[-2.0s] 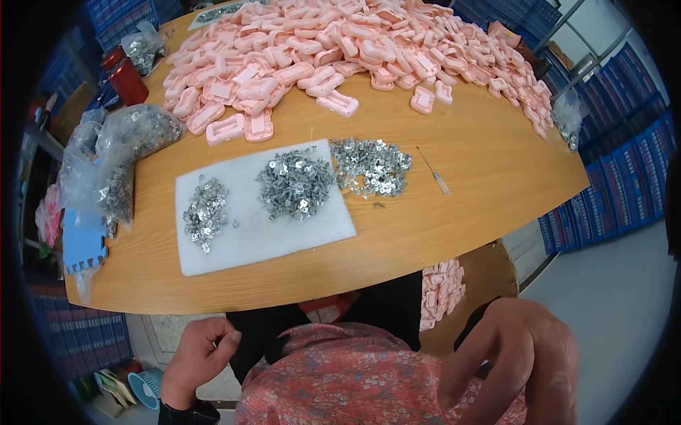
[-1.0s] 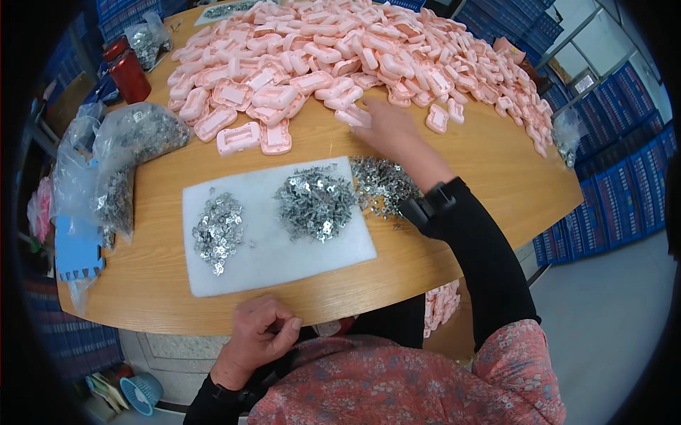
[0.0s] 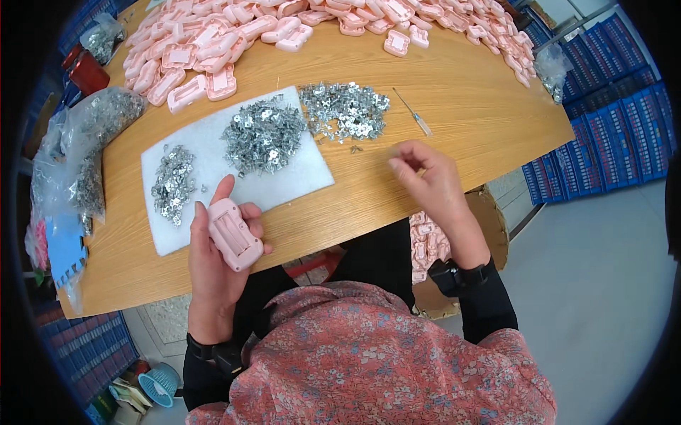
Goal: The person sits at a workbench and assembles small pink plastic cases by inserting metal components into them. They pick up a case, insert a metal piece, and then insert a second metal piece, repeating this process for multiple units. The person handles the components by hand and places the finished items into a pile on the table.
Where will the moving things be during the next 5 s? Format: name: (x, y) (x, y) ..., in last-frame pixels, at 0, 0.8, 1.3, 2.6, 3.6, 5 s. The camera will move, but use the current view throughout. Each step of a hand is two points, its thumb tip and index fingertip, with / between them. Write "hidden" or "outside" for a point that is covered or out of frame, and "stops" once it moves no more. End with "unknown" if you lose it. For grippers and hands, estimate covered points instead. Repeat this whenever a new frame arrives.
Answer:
pink plastic case: (235, 234) (242, 233) (252, 230) (258, 231) (240, 222) (233, 253)
small metal battery contact: (356, 149) (342, 165) (245, 213) (252, 210) hidden hidden
left hand: (195, 204)/(237, 180) (205, 205)/(250, 191) (219, 200)/(263, 193) (223, 199)/(266, 189) (238, 193)/(269, 194) (214, 233)/(253, 213)
right hand: (392, 168)/(394, 156) (349, 171)/(351, 162) (259, 214)/(256, 205) (257, 205)/(259, 191) (286, 213)/(275, 198) (249, 173)/(239, 165)

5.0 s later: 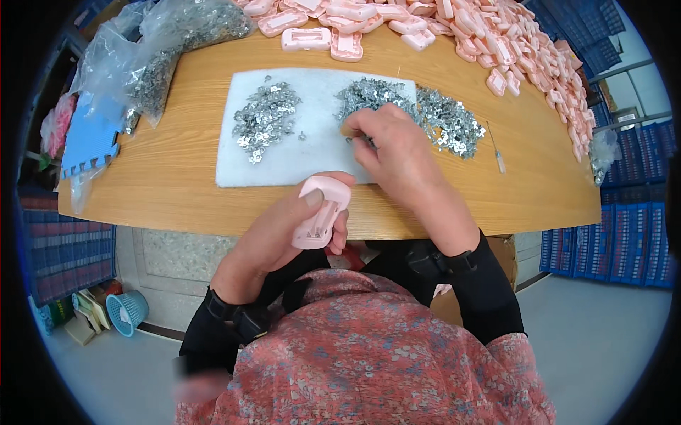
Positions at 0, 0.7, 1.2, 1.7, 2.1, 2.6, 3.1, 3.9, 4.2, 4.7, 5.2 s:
pink plastic case: (321, 211) (312, 195) (308, 148) (312, 148) (316, 156) (324, 160) (327, 181) (339, 195) (345, 199) stops
small metal battery contact: (349, 139) (348, 138) (342, 148) (343, 153) (345, 156) (352, 159) (353, 158) (347, 171) (353, 177) hidden hidden
left hand: (316, 184)/(352, 181) (325, 185)/(330, 155) (339, 157)/(319, 116) (336, 158)/(326, 116) (338, 160)/(330, 120) (346, 160)/(339, 128) (308, 139)/(358, 147) (326, 152)/(364, 175) (332, 157)/(370, 183) (330, 159)/(369, 185) (331, 156)/(368, 169)
right hand: (360, 142)/(355, 129) (356, 141)/(350, 130) (349, 143)/(356, 129) (354, 154)/(357, 137) (355, 155)/(356, 136) (360, 156)/(356, 139) (363, 162)/(361, 139) (355, 174)/(359, 160) (363, 177)/(366, 162) (362, 178)/(371, 155) (365, 182)/(361, 167)

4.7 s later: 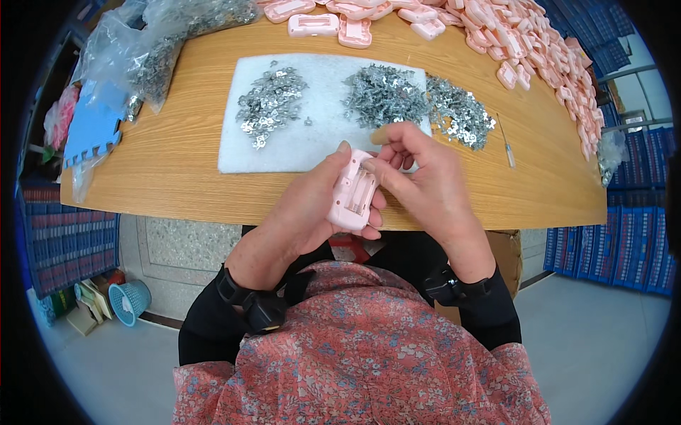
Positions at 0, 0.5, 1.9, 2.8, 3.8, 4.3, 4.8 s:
pink plastic case: (353, 190) (352, 189) (354, 189) (346, 211) (286, 189) (286, 190) (292, 185)
small metal battery contact: (308, 121) (308, 121) (308, 121) (308, 121) (308, 121) (308, 122) (329, 126)
left hand: (337, 146)/(378, 174) (338, 142)/(376, 157) (360, 166)/(375, 159) (344, 182)/(374, 172) (256, 156)/(306, 144) (258, 157)/(306, 146) (265, 153)/(308, 140)
right hand: (371, 165)/(380, 142) (373, 170)/(370, 154) (398, 160)/(391, 148) (395, 169)/(393, 157) (359, 116)/(355, 113) (321, 129)/(322, 123) (336, 131)/(347, 131)

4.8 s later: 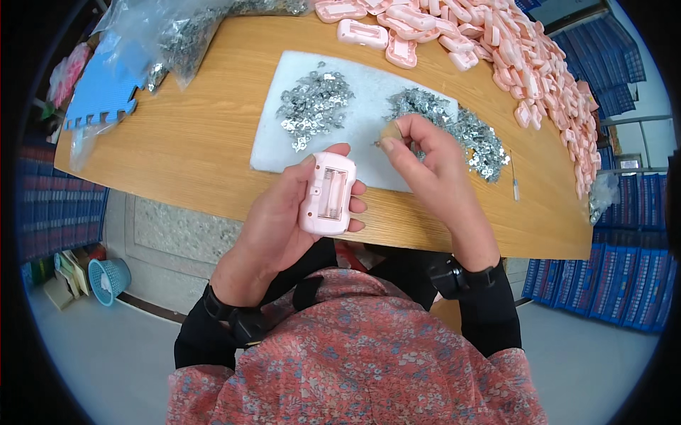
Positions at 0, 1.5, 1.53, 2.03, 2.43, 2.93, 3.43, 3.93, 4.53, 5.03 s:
pink plastic case: (328, 193) (361, 208) (361, 207) (346, 218) (367, 227) (401, 253) (486, 292) hidden hidden hidden
pink plastic case: (411, 18) (411, 18) (411, 18) (411, 18) (411, 18) (411, 18) (411, 18) (411, 18) (402, 22) (394, 6)
left hand: (308, 157)/(348, 150) (361, 190)/(365, 171) (360, 188)/(366, 173) (359, 186)/(387, 202) (371, 192)/(407, 211) (413, 220)/(439, 244) (398, 226)/(405, 214) (439, 239)/(439, 234) (396, 24)/(419, 16) (380, 18)/outside
right hand: (384, 148)/(391, 150) (377, 186)/(378, 176) (380, 185)/(379, 172) (379, 201)/(375, 189) (400, 216)/(389, 199) (440, 240)/(426, 232) (499, 291)/(498, 289) (514, 252)/(516, 245) (496, 204)/(496, 202) (502, 201)/(502, 200)

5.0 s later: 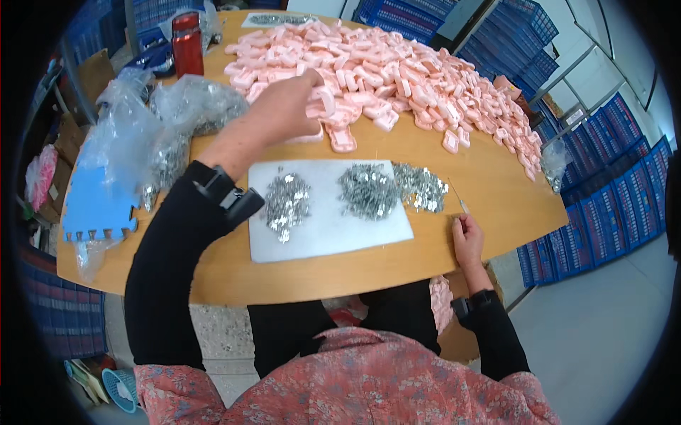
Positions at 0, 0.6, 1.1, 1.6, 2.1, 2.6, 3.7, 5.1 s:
pink plastic case: (319, 103) (286, 181) (358, 264) (386, 263) (396, 260) (409, 234) (415, 216) (414, 218)
left hand: (311, 119)/(313, 83) (299, 211)/(301, 175) (381, 265)/(379, 247) (406, 260)/(402, 251) (416, 255)/(411, 247) (431, 229)/(422, 220) (434, 219)/(429, 203) (435, 219)/(427, 202)
right hand: (456, 219)/(456, 219) (456, 215)/(456, 213) (452, 202)/(454, 195) (442, 215)/(441, 212) (442, 195)/(443, 191) (443, 210)/(445, 207) (441, 213)/(438, 216) (443, 219)/(439, 221)

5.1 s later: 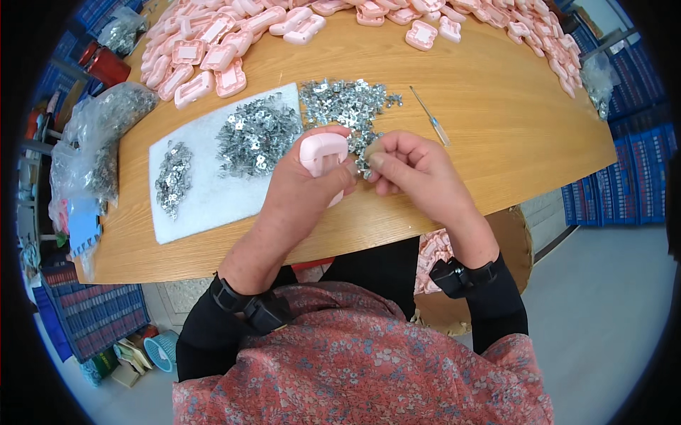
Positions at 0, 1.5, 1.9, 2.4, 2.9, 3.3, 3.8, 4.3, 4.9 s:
pink plastic case: (325, 165) (233, 166) (245, 219) (256, 217) (268, 220) (269, 221) (269, 224) (268, 223) (274, 239)
small metal battery contact: (362, 163) (274, 199) (270, 233) (263, 200) (267, 202) (266, 202) (266, 204) (266, 208) hidden
left hand: (353, 165)/(347, 136) (195, 154)/(228, 121) (231, 194)/(260, 177) (236, 193)/(271, 177) (248, 198)/(277, 181) (248, 199)/(279, 183) (249, 201)/(278, 184) (250, 201)/(278, 184) (258, 221)/(274, 194)
right hand: (373, 163)/(370, 165) (279, 193)/(275, 203) (280, 232)/(277, 229) (272, 206)/(276, 195) (277, 207)/(280, 197) (274, 201)/(287, 192) (273, 207)/(281, 195) (277, 214)/(282, 205) (275, 214)/(282, 205)

